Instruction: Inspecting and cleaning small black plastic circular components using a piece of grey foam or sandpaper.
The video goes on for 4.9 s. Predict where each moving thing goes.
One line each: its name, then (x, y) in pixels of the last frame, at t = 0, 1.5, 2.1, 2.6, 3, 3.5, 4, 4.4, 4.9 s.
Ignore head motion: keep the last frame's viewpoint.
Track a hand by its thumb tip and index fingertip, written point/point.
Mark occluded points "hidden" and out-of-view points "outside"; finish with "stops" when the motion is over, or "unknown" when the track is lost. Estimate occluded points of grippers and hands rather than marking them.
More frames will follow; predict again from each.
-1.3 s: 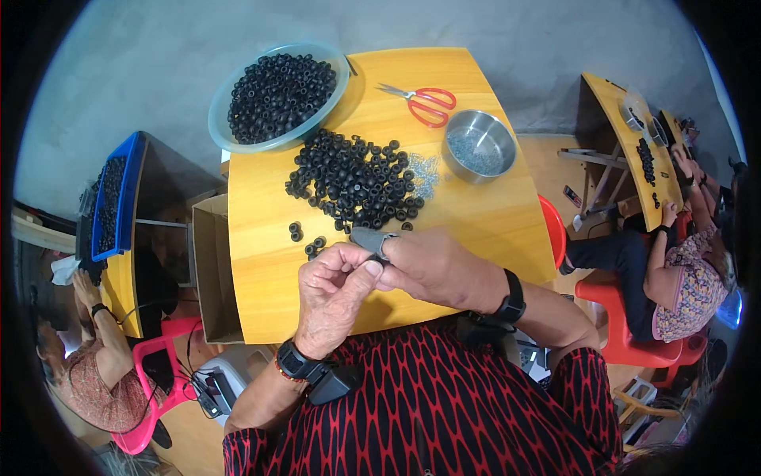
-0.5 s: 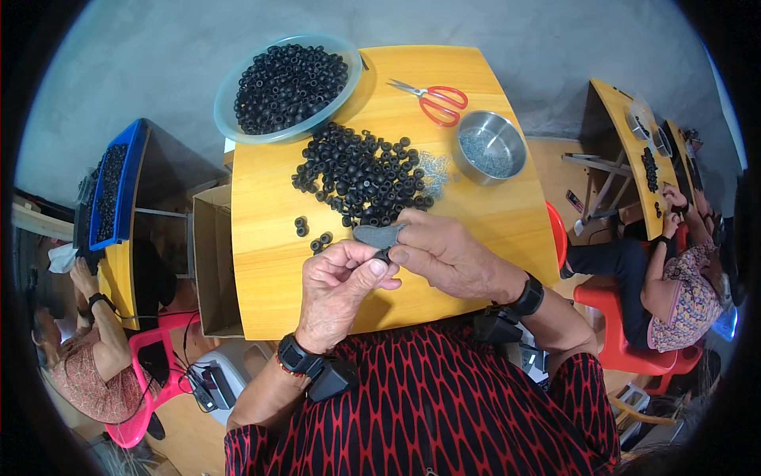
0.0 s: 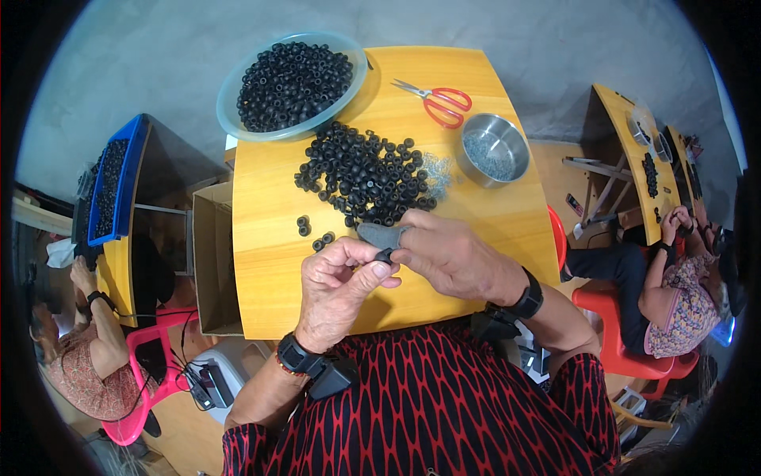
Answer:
small black plastic ring: (384, 256) (370, 251) (367, 242) (357, 238) hidden hidden hidden hidden hidden
left hand: (382, 264)/(379, 261) (371, 257)/(371, 257) (367, 245)/(367, 247) (342, 238)/(350, 239) (180, 268)/(187, 263) (250, 267)/(217, 256) (269, 256)/(233, 240) (275, 254)/(238, 239) (275, 251)/(239, 235)
right hand: (399, 264)/(403, 252) (379, 270)/(387, 253) (376, 262)/(388, 250) (385, 249)/(391, 241) (655, 390)/(548, 358) unknown

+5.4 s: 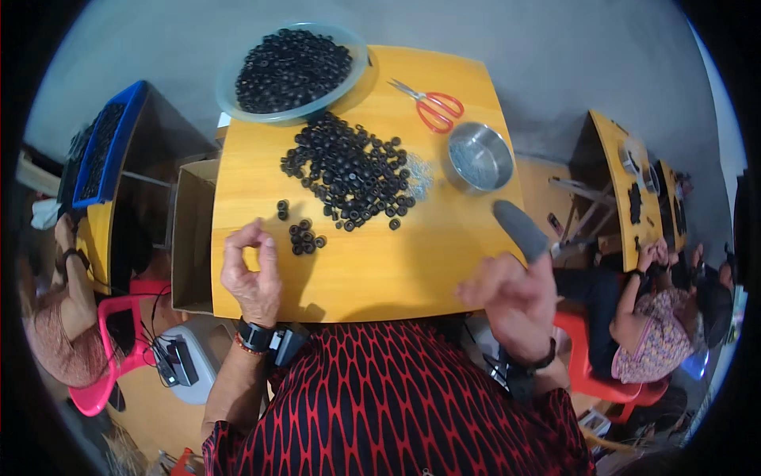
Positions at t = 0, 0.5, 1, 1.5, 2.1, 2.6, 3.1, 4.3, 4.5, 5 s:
left hand: (270, 240)/(257, 226) (381, 242)/(393, 229) (376, 251)/(384, 244) (357, 266)/(353, 264) (358, 261)/(353, 259) (353, 257)/(351, 254) (350, 258)/(350, 247) (348, 260)/(345, 258) stops
right hand: (495, 320)/(503, 219) (449, 272)/(461, 230) (447, 222)/(454, 204) (416, 207)/(420, 193) (444, 214)/(444, 190) (414, 245)/(420, 235) (431, 232)/(431, 217) (517, 212)/(517, 193) (547, 210)/(548, 191) (456, 226)/(455, 209)

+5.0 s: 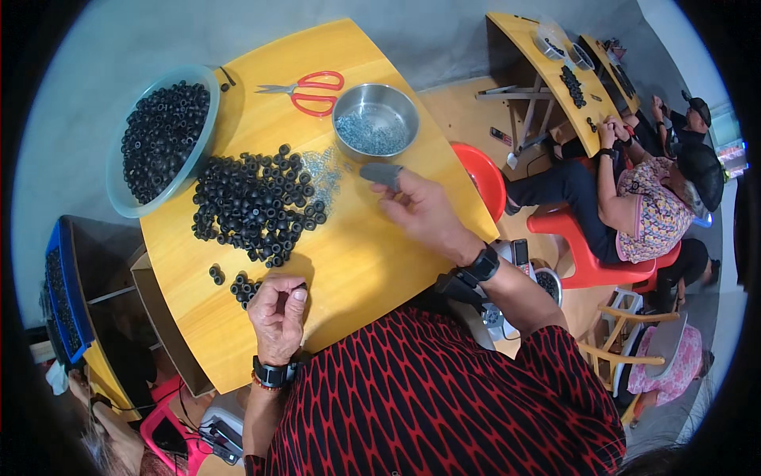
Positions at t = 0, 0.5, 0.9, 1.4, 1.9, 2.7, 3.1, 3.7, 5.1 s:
right hand: (387, 202)/(378, 184) (366, 202)/(351, 183) (385, 240)/(365, 220) (393, 240)/(386, 230) (395, 231)/(382, 216) (306, 279)/(291, 264) (306, 275)/(294, 260) (309, 284)/(291, 271) (319, 271)/(306, 260)

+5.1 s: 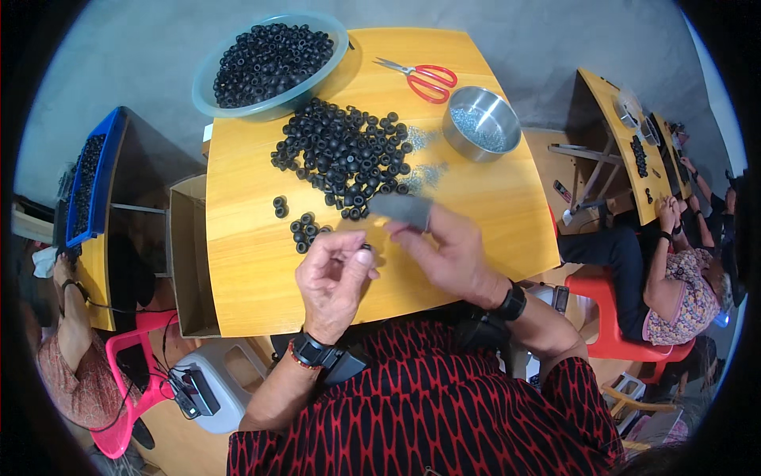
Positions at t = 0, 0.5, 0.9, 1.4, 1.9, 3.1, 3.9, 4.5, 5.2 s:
small black plastic ring: (365, 249) hidden hidden hidden hidden (405, 292) (403, 300) (403, 306) (416, 311)
small black plastic ring: hidden hidden hidden (371, 227) (372, 243) (413, 289) (410, 297) (407, 303) (417, 301)
left hand: (367, 253)/(361, 246) (292, 238)/(292, 232) (303, 235)/(302, 229) (309, 235)/(308, 230) (352, 250)/(349, 244) (406, 296)/(394, 275) (406, 294)/(400, 282) (390, 292)/(398, 278) (402, 300)/(415, 279)
right hand: (398, 235)/(390, 218) (375, 216)/(382, 211) (374, 225)/(376, 218) (384, 231)/(383, 226) (378, 245)/(364, 225) (428, 291)/(421, 274) (424, 295)/(430, 291) (426, 300)/(429, 295) (437, 303)/(423, 289)

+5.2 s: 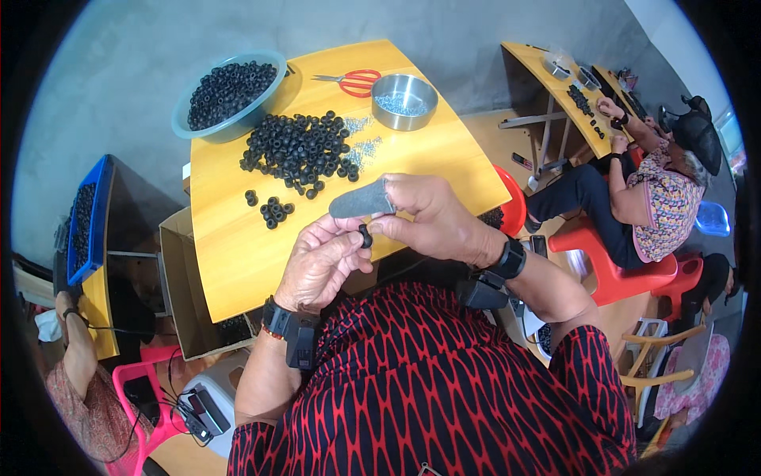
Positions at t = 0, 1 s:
right hand: (378, 224)/(360, 211) (379, 231)/(379, 224)

